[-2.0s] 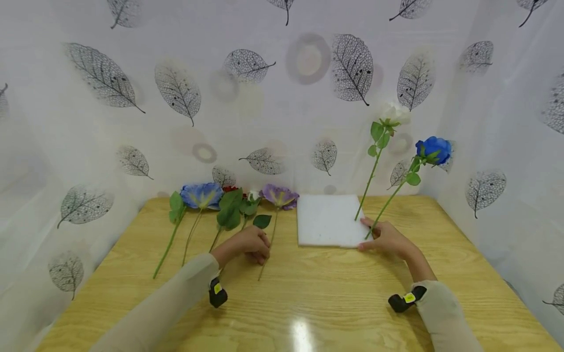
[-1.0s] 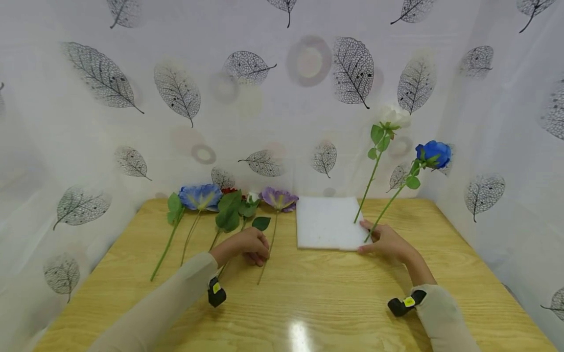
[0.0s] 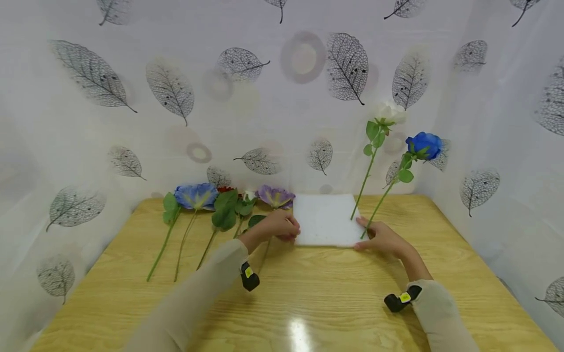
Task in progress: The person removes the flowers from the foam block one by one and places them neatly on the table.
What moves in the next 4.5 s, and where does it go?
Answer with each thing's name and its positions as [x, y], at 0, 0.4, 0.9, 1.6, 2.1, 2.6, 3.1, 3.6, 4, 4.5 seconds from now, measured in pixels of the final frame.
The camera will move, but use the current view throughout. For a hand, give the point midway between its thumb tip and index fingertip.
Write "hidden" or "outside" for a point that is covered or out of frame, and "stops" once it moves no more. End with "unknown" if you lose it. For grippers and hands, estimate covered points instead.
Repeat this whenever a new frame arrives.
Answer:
dark blue rose: [398, 177] [398, 177] [398, 177] [396, 177] [395, 176] [386, 175] [384, 176] [374, 162] [360, 159] [322, 154]
left hand: [299, 231] [333, 218] [361, 214] [374, 208] [376, 213] [372, 215] [370, 218] [366, 208] [352, 203] [315, 197]

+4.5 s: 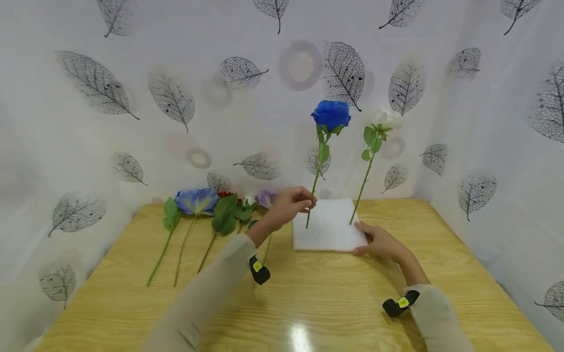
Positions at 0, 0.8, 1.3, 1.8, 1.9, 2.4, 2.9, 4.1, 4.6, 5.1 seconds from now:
dark blue rose: [320, 159] [246, 159] [200, 165] [168, 182] [163, 186] [152, 211] [152, 226] [158, 237] stops
left hand: [314, 202] [241, 197] [194, 200] [160, 213] [155, 217] [142, 240] [142, 253] [141, 261] unknown

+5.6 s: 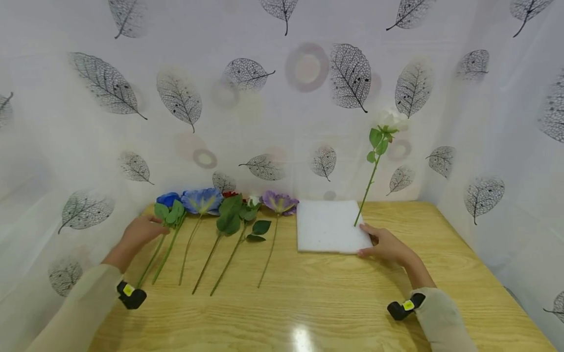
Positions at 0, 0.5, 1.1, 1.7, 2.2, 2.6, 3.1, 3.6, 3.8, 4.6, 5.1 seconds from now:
left hand: [164, 226] [208, 214] [272, 200] [318, 199] [344, 201] [357, 201] [360, 197] [364, 196] stops

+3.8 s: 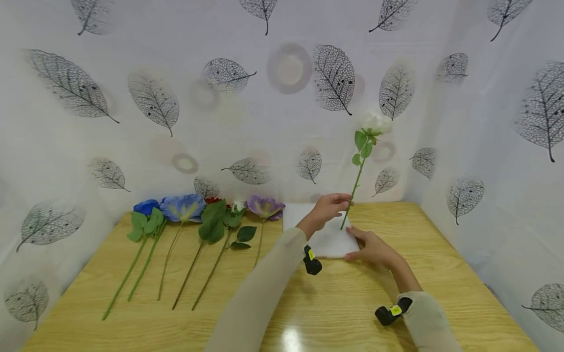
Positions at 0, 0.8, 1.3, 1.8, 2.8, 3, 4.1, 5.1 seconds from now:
white rose with light green leaves: [362, 165] [360, 166] [359, 166] [357, 162] [344, 159] [341, 159] [318, 162] [291, 163]
left hand: [351, 200] [351, 203] [351, 203] [351, 198] [338, 198] [333, 199] [311, 201] [280, 203]

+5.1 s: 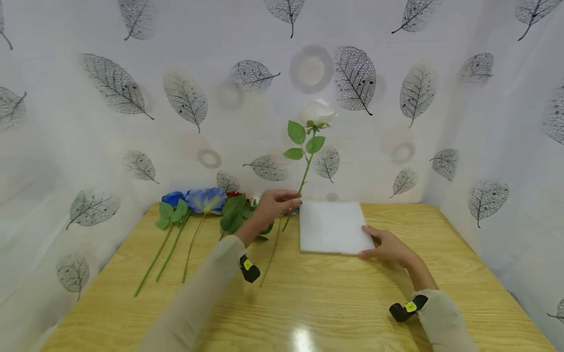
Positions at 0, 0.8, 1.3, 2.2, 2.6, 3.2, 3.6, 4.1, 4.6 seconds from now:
white rose with light green leaves: [310, 159] [287, 161] [275, 165] [237, 166] [213, 165] [184, 168] [168, 177] [154, 192] [146, 206]
left hand: [298, 198] [275, 200] [265, 205] [229, 206] [207, 203] [176, 205] [158, 213] [142, 228] [135, 246]

